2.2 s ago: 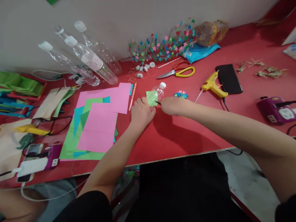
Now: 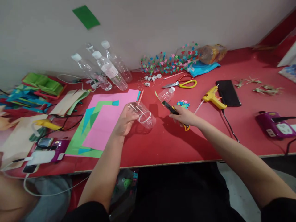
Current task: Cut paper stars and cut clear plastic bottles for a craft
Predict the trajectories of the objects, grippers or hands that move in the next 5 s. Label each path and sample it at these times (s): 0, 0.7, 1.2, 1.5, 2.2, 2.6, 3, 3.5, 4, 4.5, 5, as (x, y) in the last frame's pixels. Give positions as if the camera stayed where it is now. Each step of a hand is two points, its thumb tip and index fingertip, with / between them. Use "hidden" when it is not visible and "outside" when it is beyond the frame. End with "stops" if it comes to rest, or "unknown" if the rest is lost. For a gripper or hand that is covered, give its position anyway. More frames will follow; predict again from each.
clear plastic bottle top with white cap: (167, 95) (167, 95) (167, 95) (167, 95) (157, 91) (158, 91) (158, 90) (158, 88) (155, 101) (154, 103) (153, 102)
clear plastic bottle body: (144, 117) (145, 121) (118, 157) (122, 173) hidden hidden hidden hidden hidden hidden hidden
yellow and black utility knife: (175, 113) (175, 112) (178, 107) (178, 104) (189, 92) (180, 89) (181, 95) stops
scissors with yellow and red handles: (179, 84) (179, 84) (179, 84) (179, 84) (179, 84) (179, 84) (179, 84) (180, 84) (192, 73) (182, 104) (182, 105)
left hand: (139, 114)/(138, 104) (145, 116)/(148, 109) (123, 156)/(136, 142) (150, 117)/(151, 112) (155, 89)/(150, 80) (156, 84)/(157, 80) (149, 78)/(160, 80) (163, 93)/(159, 77) (159, 106)/(153, 93) (161, 109)/(152, 97) (159, 109)/(152, 98)
right hand: (169, 116)/(173, 115) (174, 113)/(176, 116) (177, 108)/(177, 110) (177, 105)/(178, 107) (188, 95)/(187, 90) (184, 92)/(181, 88) (185, 86)/(182, 86) (187, 82)/(185, 81) (192, 81)/(194, 78) (177, 108)/(187, 107) (177, 109)/(187, 109)

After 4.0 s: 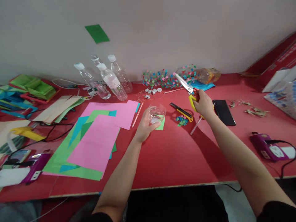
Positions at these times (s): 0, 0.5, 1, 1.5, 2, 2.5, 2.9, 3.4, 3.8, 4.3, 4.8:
clear plastic bottle top with white cap: (156, 116) (155, 118) (154, 118) (152, 114) (154, 114) (152, 118) (155, 119) (153, 120) (150, 119) stops
scissors with yellow and red handles: (191, 92) (182, 121) (182, 122) (182, 119) (183, 119) (181, 122) stops
left hand: (160, 123)/(155, 108) (162, 125)/(154, 113) (161, 126)/(154, 114) (155, 119)/(152, 112) (153, 121)/(152, 111) (154, 127)/(152, 111) (155, 128)/(155, 113) (153, 128)/(155, 114) (157, 132)/(149, 111) (159, 125)/(150, 110) (158, 128)/(152, 111)
right hand: (191, 99)/(193, 96) (177, 124)/(186, 124) (177, 125)/(186, 126) (177, 123)/(186, 126) (177, 122)/(186, 126) (177, 125)/(186, 125) (178, 126)/(187, 126) (178, 126)/(187, 127) (176, 126)/(186, 127) (176, 127)/(185, 127) (177, 127)/(184, 126)

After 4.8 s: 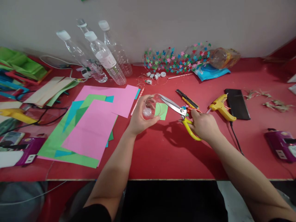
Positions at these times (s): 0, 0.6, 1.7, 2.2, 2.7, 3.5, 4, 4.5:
clear plastic bottle top with white cap: (151, 107) (149, 104) (150, 105) (155, 109) (151, 109) (153, 111) (156, 109) (162, 109)
scissors with yellow and red handles: (185, 114) (184, 114) (185, 113) (185, 114) (184, 114) (184, 115) (187, 113) (189, 109)
left hand: (160, 117)/(154, 97) (157, 112)/(146, 94) (159, 114)/(150, 95) (162, 117)/(157, 100) (156, 118)/(154, 100) (157, 122)/(156, 103) (156, 120)/(157, 103) (156, 109)/(163, 103)

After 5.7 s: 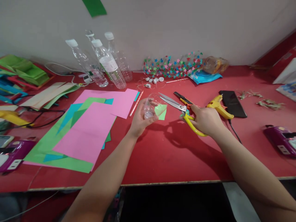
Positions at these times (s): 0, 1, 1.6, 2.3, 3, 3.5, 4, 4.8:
left hand: (159, 118)/(153, 100) (153, 120)/(155, 104) (149, 120)/(156, 105) (159, 113)/(148, 99) (158, 114)/(148, 98) (162, 119)/(153, 102) (160, 120)/(153, 102) (158, 123)/(155, 105)
right hand: (181, 114)/(192, 113) (181, 116)/(191, 114) (181, 116)/(190, 115) (176, 117)/(187, 118) (178, 116)/(188, 116) (178, 115)/(189, 116) stops

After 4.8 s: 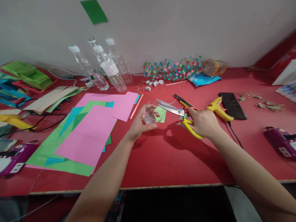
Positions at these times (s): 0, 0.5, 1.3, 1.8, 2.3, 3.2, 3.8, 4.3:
left hand: (157, 126)/(155, 108) (158, 128)/(156, 109) (148, 113)/(154, 104) (158, 122)/(155, 108) (158, 125)/(156, 109) (153, 127)/(157, 110) (142, 109)/(154, 107) (151, 117)/(155, 109)

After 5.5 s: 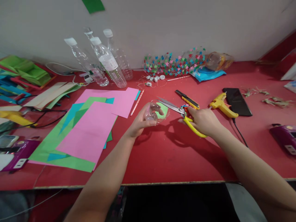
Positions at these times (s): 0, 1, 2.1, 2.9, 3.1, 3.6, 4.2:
clear plastic bottle top with white cap: (156, 112) (151, 112) (151, 115) (147, 109) stops
left hand: (156, 123)/(158, 108) (143, 106)/(157, 108) (142, 105)/(154, 110) (141, 108)/(153, 101) (160, 116)/(149, 98) (162, 119)/(153, 102) (159, 120)/(151, 102)
right hand: (180, 117)/(190, 116) (179, 119)/(189, 115) (177, 120)/(188, 117) (177, 117)/(187, 120) (177, 116)/(188, 122) (178, 117)/(188, 117) (180, 115)/(190, 115)

